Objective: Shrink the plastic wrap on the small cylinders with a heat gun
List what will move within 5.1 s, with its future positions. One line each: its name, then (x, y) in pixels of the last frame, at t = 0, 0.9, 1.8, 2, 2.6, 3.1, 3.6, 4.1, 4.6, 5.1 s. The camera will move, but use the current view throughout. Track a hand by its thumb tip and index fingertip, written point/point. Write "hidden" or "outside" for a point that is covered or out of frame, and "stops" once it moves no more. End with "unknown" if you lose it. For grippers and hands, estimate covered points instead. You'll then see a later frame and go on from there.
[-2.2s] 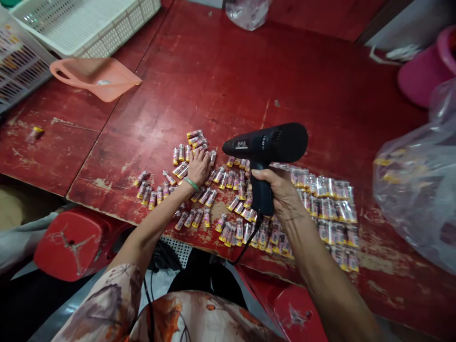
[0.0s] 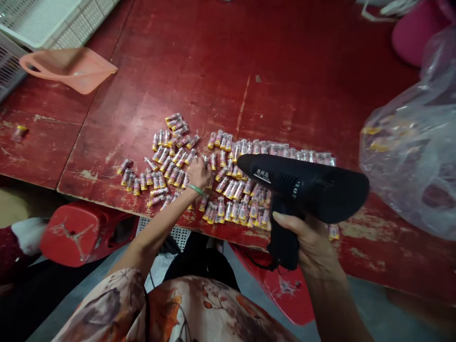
black heat gun: (298, 189) (295, 182) (291, 199) (290, 209) (253, 201) (290, 254) (266, 236) (302, 271) (289, 262) (271, 244)
left hand: (208, 165)/(204, 163) (219, 167)/(223, 161) (225, 181)/(224, 174) (214, 182)/(218, 174) (198, 200)/(199, 199) (216, 218)/(211, 213) (206, 210)/(203, 205) (190, 201)/(189, 196) (207, 209)/(204, 196) (188, 207)/(167, 192)
right hand: (272, 212)/(283, 190) (268, 202)/(280, 180) (266, 221)/(276, 203) (268, 234)/(271, 226) (238, 228)/(242, 220) (268, 280)/(268, 266) (252, 266)/(255, 251) (276, 302)/(277, 287) (265, 289)/(267, 271) (251, 276)/(254, 254)

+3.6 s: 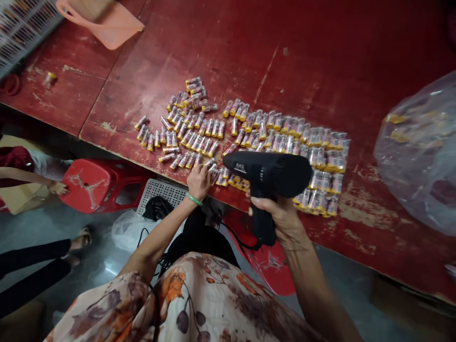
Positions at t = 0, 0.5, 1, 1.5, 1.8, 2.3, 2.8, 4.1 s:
black heat gun: (267, 176) (295, 196) (285, 193) (272, 173) (311, 190) (322, 209) (311, 202) (297, 198)
left hand: (211, 171)/(209, 167) (197, 163)/(197, 160) (212, 173)/(211, 160) (194, 169)/(177, 152) (200, 167)/(185, 150) (221, 168)/(219, 163) (216, 175)/(212, 165) (228, 176)/(223, 164)
right hand: (251, 198)/(254, 193) (267, 219)/(270, 215) (259, 213)/(263, 206) (249, 197)/(254, 189) (277, 208)/(282, 206) (291, 228)/(291, 213) (279, 218)/(279, 214) (274, 217)/(272, 214)

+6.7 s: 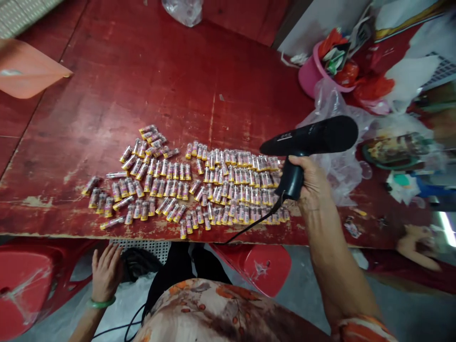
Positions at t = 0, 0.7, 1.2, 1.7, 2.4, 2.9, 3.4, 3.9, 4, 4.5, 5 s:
black heat gun: hidden (298, 133) (264, 125) (234, 120) (248, 142) (294, 189) (337, 225) (368, 230) (373, 231) (324, 210) (289, 203)
left hand: (120, 258)/(124, 246) (118, 255)/(121, 243) (112, 269)/(116, 257) (116, 271)/(121, 258) (119, 268)/(124, 254) (137, 266)/(143, 255) (149, 269)/(154, 259) (227, 225)/(237, 217) (239, 215)/(246, 205) (234, 217)/(242, 210) (204, 237)/(213, 228)

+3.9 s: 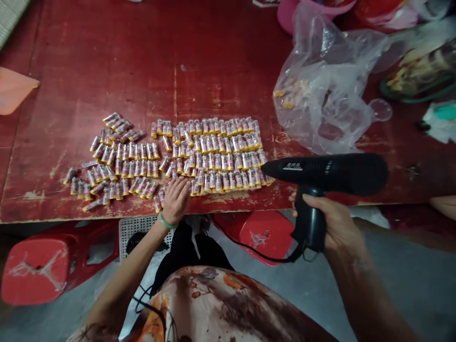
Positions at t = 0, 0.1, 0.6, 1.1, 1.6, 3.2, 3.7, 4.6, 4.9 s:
black heat gun: (320, 167) (330, 168) (260, 153) (218, 153) (196, 160) (227, 192) (258, 137) (200, 120) (157, 115)
bunch of wrapped pink and yellow cylinders: (121, 163) (121, 163) (121, 163) (124, 166) (128, 167) (134, 166) (128, 166) (125, 171) (121, 172)
left hand: (187, 193)/(193, 183) (201, 182)/(205, 171) (199, 186)/(205, 178) (175, 209)/(181, 200) (176, 208)/(184, 198) (177, 192)/(177, 185) (159, 195)/(163, 183) (158, 139)/(160, 132) (143, 142)/(140, 129)

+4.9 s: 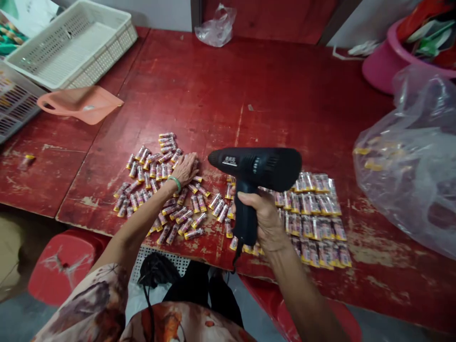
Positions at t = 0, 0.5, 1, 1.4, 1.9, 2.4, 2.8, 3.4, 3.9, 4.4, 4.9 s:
black heat gun: (254, 171) (235, 160) (360, 227) (322, 245) (289, 251) (356, 282) (399, 287) (430, 252) (337, 205) (315, 182) (292, 190)
left hand: (197, 169)/(196, 156) (194, 167)/(193, 157) (221, 205)/(217, 189) (202, 200)/(199, 185) (220, 216)/(215, 200) (213, 228)/(218, 213) (190, 207)/(192, 194) (255, 174)/(249, 163) (230, 182)/(220, 161) (225, 193)/(219, 183) (220, 191)/(218, 186)
right hand: (239, 193)/(236, 192) (229, 182)/(225, 183) (328, 250)/(316, 235) (298, 272)/(291, 271) (274, 283)/(269, 281) (331, 318)/(315, 282) (369, 318)/(343, 279) (384, 274)/(364, 248) (306, 223)/(294, 217) (292, 200)/(282, 197) (274, 212)/(271, 206)

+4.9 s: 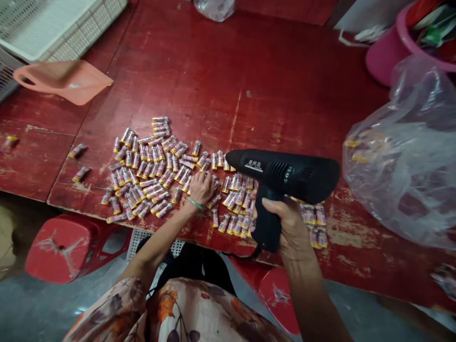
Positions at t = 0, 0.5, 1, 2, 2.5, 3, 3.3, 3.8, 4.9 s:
black heat gun: (279, 177) (246, 160) (265, 217) (281, 226) (274, 236) (288, 188) (278, 168) (321, 204) (282, 242)
left hand: (213, 179)/(212, 174) (201, 168)/(205, 161) (190, 177)/(196, 171) (206, 201)/(207, 198) (207, 203)/(208, 197) (204, 197)/(206, 193) (223, 177)/(222, 172) (216, 172)/(219, 160) (210, 222)/(205, 214)
right hand: (261, 198)/(259, 193) (234, 182)/(232, 183) (249, 240)/(252, 232) (266, 254)/(269, 239) (258, 262)/(257, 259) (266, 212)/(267, 205) (260, 191)/(261, 188) (287, 221)/(282, 210) (262, 270)/(261, 265)

